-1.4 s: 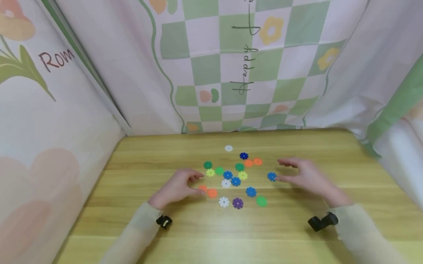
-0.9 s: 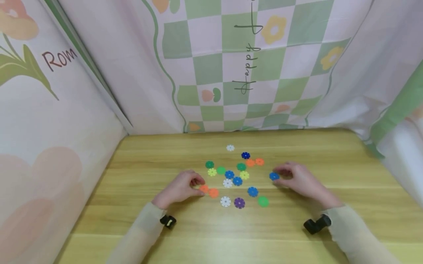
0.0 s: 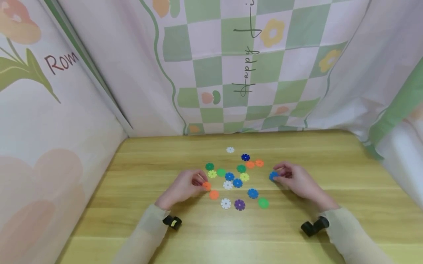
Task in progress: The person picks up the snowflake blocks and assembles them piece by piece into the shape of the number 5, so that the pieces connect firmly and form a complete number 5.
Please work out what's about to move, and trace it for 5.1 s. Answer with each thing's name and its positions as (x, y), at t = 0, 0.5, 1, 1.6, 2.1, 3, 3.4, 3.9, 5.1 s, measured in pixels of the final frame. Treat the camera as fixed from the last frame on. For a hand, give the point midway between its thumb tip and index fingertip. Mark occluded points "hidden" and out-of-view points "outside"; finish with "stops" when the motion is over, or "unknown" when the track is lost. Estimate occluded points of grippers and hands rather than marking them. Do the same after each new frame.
blue snowflake block: (274, 175) (269, 169) (254, 173) (245, 175) (243, 176) (242, 177) (240, 178) (245, 180) (254, 179)
orange snowflake block: (207, 186) (216, 174) (228, 175) (233, 177) (234, 178) (234, 178) (231, 179) (235, 180) (244, 178)
left hand: (217, 186) (226, 176) (238, 176) (242, 178) (241, 180) (241, 180) (239, 181) (239, 179) (224, 195)
right hand: (282, 174) (280, 167) (266, 171) (256, 173) (256, 174) (253, 176) (249, 178) (251, 180) (261, 179)

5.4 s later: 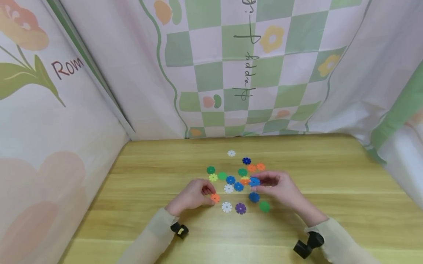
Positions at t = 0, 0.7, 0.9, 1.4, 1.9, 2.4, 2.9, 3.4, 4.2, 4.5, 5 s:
blue snowflake block: (254, 182) (255, 181) (255, 180) (253, 180) (250, 181) (249, 183) (249, 183) (249, 185) (250, 188) stops
orange snowflake block: (245, 181) (245, 181) (245, 180) (243, 180) (240, 182) (240, 183) (240, 184) (240, 184) (240, 188) stops
orange snowflake block: (215, 198) (219, 194) (220, 189) (224, 183) (228, 184) (230, 186) (230, 186) (231, 186) stops
left hand: (224, 198) (226, 192) (228, 187) (231, 181) (234, 183) (236, 184) (237, 184) (237, 183) (239, 187) (239, 188) (228, 178)
right hand: (262, 183) (262, 182) (261, 182) (260, 182) (256, 182) (256, 184) (256, 185) (253, 184) (250, 189) stops

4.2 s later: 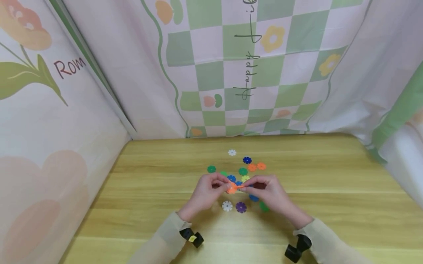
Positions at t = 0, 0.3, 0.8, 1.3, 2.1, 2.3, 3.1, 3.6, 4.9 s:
orange snowflake block: (241, 187) (241, 190) (242, 187) (245, 185) stops
orange snowflake block: (232, 188) (231, 190) (233, 188) (236, 185) (238, 187) stops
dark green snowflake block: (211, 169) (211, 169) (211, 169) (211, 169) (212, 169) (212, 169) (213, 171) (217, 177) (229, 187)
left hand: (239, 186) (240, 187) (228, 177) (220, 168) (222, 170) (221, 171) (221, 172) (224, 179) (239, 188)
right hand: (251, 189) (251, 191) (252, 189) (256, 187) stops

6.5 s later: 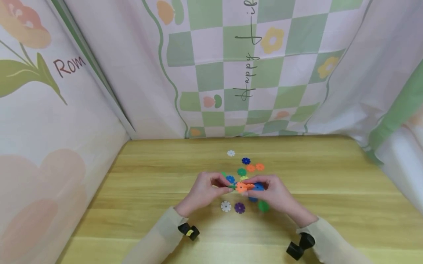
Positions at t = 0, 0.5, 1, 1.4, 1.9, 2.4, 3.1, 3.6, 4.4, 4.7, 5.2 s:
yellow snowflake block: (215, 180) (215, 180) (215, 180) (215, 180) (214, 179) (215, 180) (219, 182) (224, 182) (228, 183) stops
left hand: (241, 189) (241, 189) (233, 182) (224, 179) (223, 180) (224, 181) (227, 181) (230, 180) (234, 182) stops

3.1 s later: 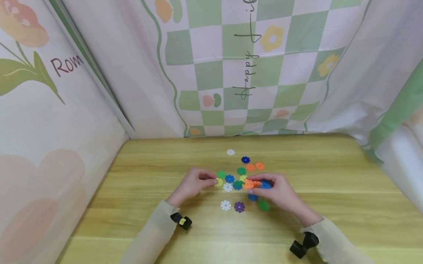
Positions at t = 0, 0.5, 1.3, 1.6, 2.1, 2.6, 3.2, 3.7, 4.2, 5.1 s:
blue snowflake block: (265, 185) (265, 185) (262, 187) (262, 186) (261, 186) (261, 185) (263, 185) (263, 187) (260, 198) (262, 199)
orange snowflake block: (256, 183) (257, 184) (254, 186) (253, 185) (253, 185) (252, 184) (255, 184) (256, 185) (257, 188) (258, 193)
dark green snowflake block: (239, 184) (239, 184) (237, 184) (236, 184) (236, 183) (236, 182) (239, 179) (240, 179) (243, 180) (247, 178)
yellow snowflake block: (219, 182) (224, 181) (227, 183) (228, 183) (228, 182) (228, 181) (230, 177) (232, 177) (235, 177) (243, 172)
left hand: (227, 180) (230, 180) (234, 181) (234, 181) (235, 180) (234, 179) (234, 174) (238, 178) (240, 176) (230, 174)

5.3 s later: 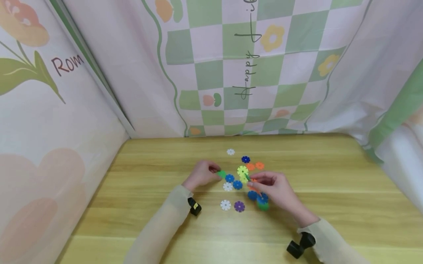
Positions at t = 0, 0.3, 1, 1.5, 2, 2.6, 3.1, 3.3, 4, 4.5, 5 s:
blue snowflake block: (263, 199) (263, 199) (263, 199) (263, 199) (262, 201) (259, 203) (256, 206) (254, 208) (250, 213) (250, 215) (248, 216)
orange snowflake block: (258, 192) (259, 192) (259, 192) (259, 192) (258, 195) (255, 196) (252, 199) (250, 200) (248, 203) (249, 206) (246, 207)
orange snowflake block: (254, 183) (254, 183) (254, 183) (254, 184) (252, 187) (249, 188) (247, 191) (245, 192) (246, 194) (246, 197) (244, 198)
dark green snowflake block: (247, 177) (247, 177) (248, 176) (248, 177) (246, 179) (245, 181) (243, 183) (243, 184) (244, 186) stops
yellow snowflake block: (243, 171) (243, 171) (243, 171) (244, 171) (242, 173) (240, 174) (240, 176) (240, 176) (241, 178) stops
light green snowflake block: (221, 174) (222, 175) (223, 176) (226, 177) (230, 177) (231, 177) (231, 177) (232, 177) (234, 180) stops
left hand: (230, 174) (231, 175) (231, 176) (234, 178) (236, 179) (238, 180) (239, 179) (239, 180) (241, 182) stops

